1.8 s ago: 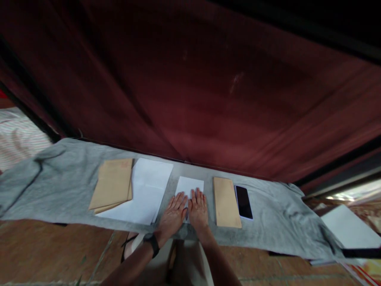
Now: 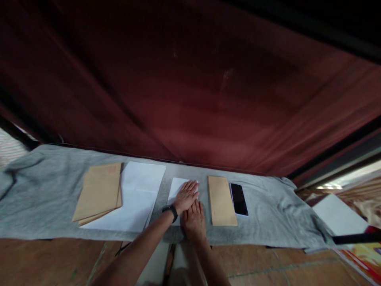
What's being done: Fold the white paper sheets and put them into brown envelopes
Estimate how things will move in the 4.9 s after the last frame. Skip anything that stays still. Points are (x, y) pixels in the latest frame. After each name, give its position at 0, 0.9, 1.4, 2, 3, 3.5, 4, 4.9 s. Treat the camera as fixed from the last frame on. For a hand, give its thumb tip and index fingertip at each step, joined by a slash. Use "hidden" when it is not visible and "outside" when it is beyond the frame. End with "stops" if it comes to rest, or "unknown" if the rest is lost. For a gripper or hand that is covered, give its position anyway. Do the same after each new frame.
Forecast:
left hand: (197, 194)/(199, 186) (177, 228)/(182, 210) (170, 224)/(181, 214) (189, 204)/(192, 194) (170, 220)/(179, 213) (167, 222)/(171, 219) (169, 206)/(170, 208) (172, 195)/(170, 198)
right hand: (185, 212)/(186, 200) (186, 212)/(187, 200) (189, 216)/(188, 204) (185, 225)/(186, 212) (186, 228)/(187, 214) (195, 228)/(189, 224) (198, 211)/(194, 214) (198, 200)/(200, 201)

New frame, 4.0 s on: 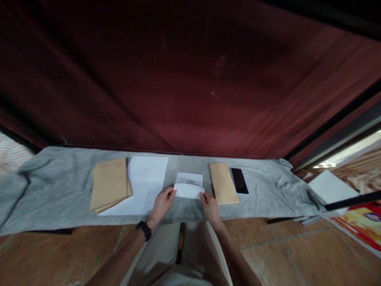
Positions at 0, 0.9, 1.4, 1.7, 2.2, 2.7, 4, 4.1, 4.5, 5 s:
left hand: (176, 191)/(176, 193) (177, 182)/(175, 186) (178, 180)/(176, 183) (178, 179)/(176, 182) (178, 180)/(176, 182) (173, 197)/(175, 196) (176, 184)/(177, 186) (177, 183)/(177, 185) (178, 181)/(176, 182) (178, 178)/(177, 179)
right hand: (202, 193)/(199, 197) (202, 184)/(204, 185) (202, 182)/(204, 183) (201, 182)/(205, 182) (202, 182)/(204, 183) (203, 198)/(202, 198) (203, 191)/(202, 194) (203, 190)/(202, 193) (203, 187)/(203, 189) (203, 184)/(204, 186)

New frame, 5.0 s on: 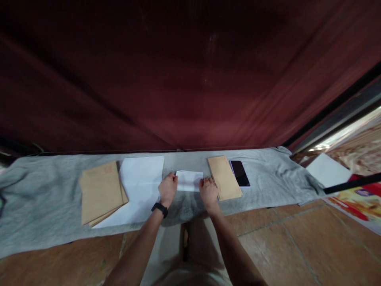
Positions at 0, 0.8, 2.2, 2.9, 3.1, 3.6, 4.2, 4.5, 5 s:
left hand: (176, 177)/(175, 179) (177, 176)/(174, 177) (191, 185)/(192, 178) (185, 187)/(183, 176) (182, 189)/(183, 177) (184, 187)/(180, 176) (186, 181)/(182, 171) (178, 185)/(175, 177) unknown
right hand: (203, 181)/(204, 183) (196, 183)/(196, 178) (193, 189)/(194, 177) (195, 187)/(198, 177) (184, 183)/(184, 176) (193, 184)/(198, 174) (193, 184)/(198, 174) unknown

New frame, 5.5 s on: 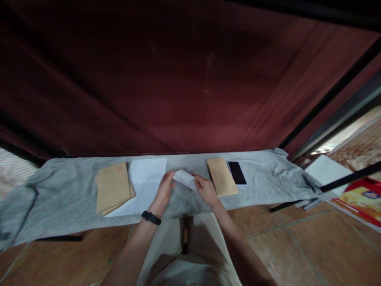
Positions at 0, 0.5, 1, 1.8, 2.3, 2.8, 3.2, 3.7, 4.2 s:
left hand: (173, 172)/(174, 173) (179, 181)/(178, 186) (177, 188)/(176, 187) (183, 190)/(179, 179) (215, 208)/(218, 206) (217, 212)/(218, 211) (186, 200)/(187, 189) (184, 196)/(185, 186) (185, 195)/(182, 184)
right hand: (195, 181)/(190, 178) (192, 178)/(188, 171) (183, 191)/(184, 181) (194, 191)/(197, 180) (196, 191)/(198, 181) (195, 191)/(198, 180) (195, 191)/(199, 181) (187, 195)/(186, 185) (192, 195)/(193, 185)

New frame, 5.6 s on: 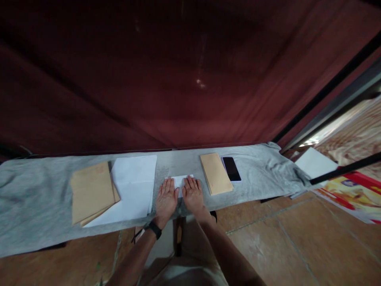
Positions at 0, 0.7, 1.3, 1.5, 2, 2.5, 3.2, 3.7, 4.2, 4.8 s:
folded white paper sheet: (180, 186) (178, 187) (178, 181) (185, 177) (180, 190) stops
left hand: (177, 191)/(173, 181) (168, 183)/(168, 180) (165, 176)/(169, 178) (171, 181)/(173, 180) unknown
right hand: (184, 189)/(185, 180) (185, 188)/(189, 178) (184, 189)/(181, 179) (192, 178)/(185, 174) (197, 188)/(197, 183) (184, 193)/(185, 183) (186, 196)/(191, 184) (191, 206)/(195, 192) (193, 206)/(195, 192) (188, 187)/(187, 179)

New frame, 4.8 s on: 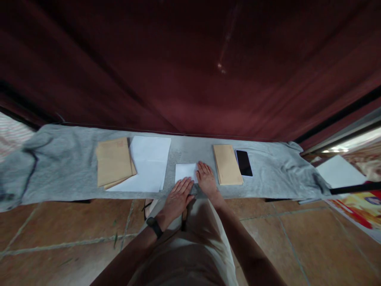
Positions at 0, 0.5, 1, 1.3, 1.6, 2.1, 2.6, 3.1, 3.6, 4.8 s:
left hand: (192, 196)/(194, 183) (182, 179)/(182, 169) (181, 166)/(181, 166) (176, 166)/(173, 166) (179, 171)/(177, 170) (180, 176)/(181, 172) (180, 175)/(181, 171) (175, 172)/(174, 168) (179, 175)/(177, 169) (188, 175)/(190, 168)
right hand: (198, 172)/(197, 164) (202, 167)/(197, 166) (201, 166)/(199, 167) (200, 174)/(199, 177) (201, 170)/(198, 173) (196, 172)/(192, 178) (199, 175)/(198, 164) (207, 173)/(209, 170) (205, 174)/(205, 175) (198, 179)/(197, 169)

